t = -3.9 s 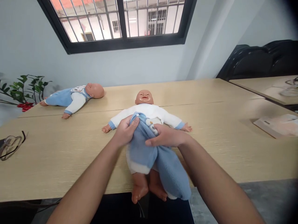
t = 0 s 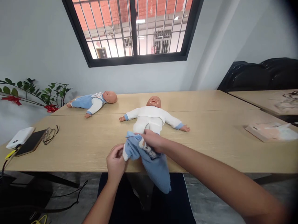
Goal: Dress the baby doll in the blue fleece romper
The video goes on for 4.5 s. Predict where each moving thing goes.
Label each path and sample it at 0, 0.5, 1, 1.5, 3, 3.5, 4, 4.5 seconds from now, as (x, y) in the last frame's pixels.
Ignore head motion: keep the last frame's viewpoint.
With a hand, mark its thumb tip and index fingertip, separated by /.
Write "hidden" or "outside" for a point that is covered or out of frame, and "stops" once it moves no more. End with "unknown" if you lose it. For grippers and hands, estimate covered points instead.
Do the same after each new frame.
blue fleece romper: (148, 159) (147, 159) (145, 157) (148, 129) (150, 133) (155, 133) (154, 133) (154, 131)
left hand: (129, 150)/(127, 146) (133, 147)/(128, 140) (127, 143)/(120, 138) (126, 146)/(121, 142) (138, 111)/(137, 117) (164, 128)/(166, 116) (162, 122)/(156, 123) (163, 111)/(162, 118)

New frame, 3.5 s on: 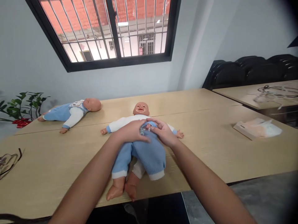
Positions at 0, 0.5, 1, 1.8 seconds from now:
left hand: (151, 141)/(152, 125) (147, 134)/(141, 135) (147, 121)/(147, 128) (151, 141)/(153, 128)
right hand: (149, 127)/(146, 120) (148, 135)/(148, 135) (146, 144)/(144, 142) (145, 132)/(144, 134)

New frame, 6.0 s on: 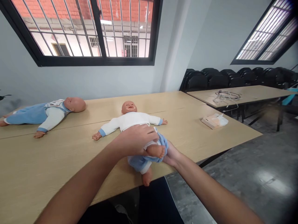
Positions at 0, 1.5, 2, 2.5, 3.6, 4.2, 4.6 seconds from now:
blue fleece romper: (148, 156) (145, 138) (146, 138) (147, 139) (145, 140) (143, 145) (141, 141)
left hand: (154, 148)/(154, 146) (167, 165)/(169, 161) unknown

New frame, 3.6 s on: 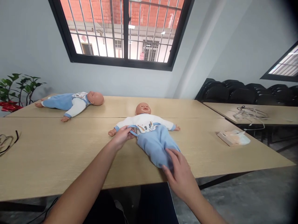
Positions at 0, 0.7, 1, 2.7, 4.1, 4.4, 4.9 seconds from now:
blue fleece romper: (156, 142) (153, 147) (152, 143) (154, 133) (153, 136) stops
left hand: (134, 126)/(134, 129) (136, 133)/(135, 135) (140, 147)/(141, 146) (144, 144)/(145, 140) (143, 129)/(143, 128) (140, 133)/(139, 131) (173, 182)/(178, 173)
right hand: (164, 164)/(165, 149) (130, 120)/(131, 121) (156, 145)/(156, 141) (179, 131)/(177, 137) (144, 174)/(148, 173) (142, 178)/(143, 177) (174, 142)/(172, 137)

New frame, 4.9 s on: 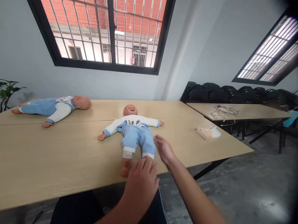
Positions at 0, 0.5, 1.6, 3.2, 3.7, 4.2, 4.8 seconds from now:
blue fleece romper: (137, 136) hidden (126, 137) (134, 142) (136, 144) (135, 146) (137, 143)
baby doll in white clothes: (134, 125) (134, 127) (130, 131) (133, 132) (133, 132) (134, 132) (136, 133)
left hand: (152, 174)/(156, 166) (141, 172)/(139, 160) (86, 151)/(92, 147) (115, 134)/(114, 131) (114, 127)/(117, 131) (117, 134)/(118, 132) (112, 131)/(111, 129)

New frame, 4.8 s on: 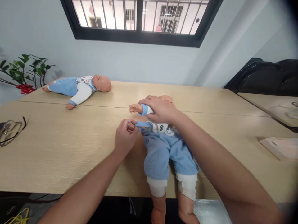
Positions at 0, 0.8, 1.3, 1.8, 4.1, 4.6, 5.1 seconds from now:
blue fleece romper: (168, 148) (163, 154) (164, 157) (165, 156) (171, 151) (168, 154) (165, 157)
baby doll in white clothes: (166, 133) (165, 137) (164, 138) (164, 136) (167, 133) (164, 136) (163, 140)
left hand: (136, 127)/(135, 124) (135, 123)/(131, 122) (134, 123)/(133, 125) (136, 126)/(134, 126) (126, 127)/(128, 125) (126, 129)/(127, 127) (130, 131)/(130, 127)
right hand: (150, 113)/(138, 104) (153, 122)/(141, 124) (139, 125)/(140, 129) (144, 118)/(142, 114) (159, 107)/(166, 111) unknown

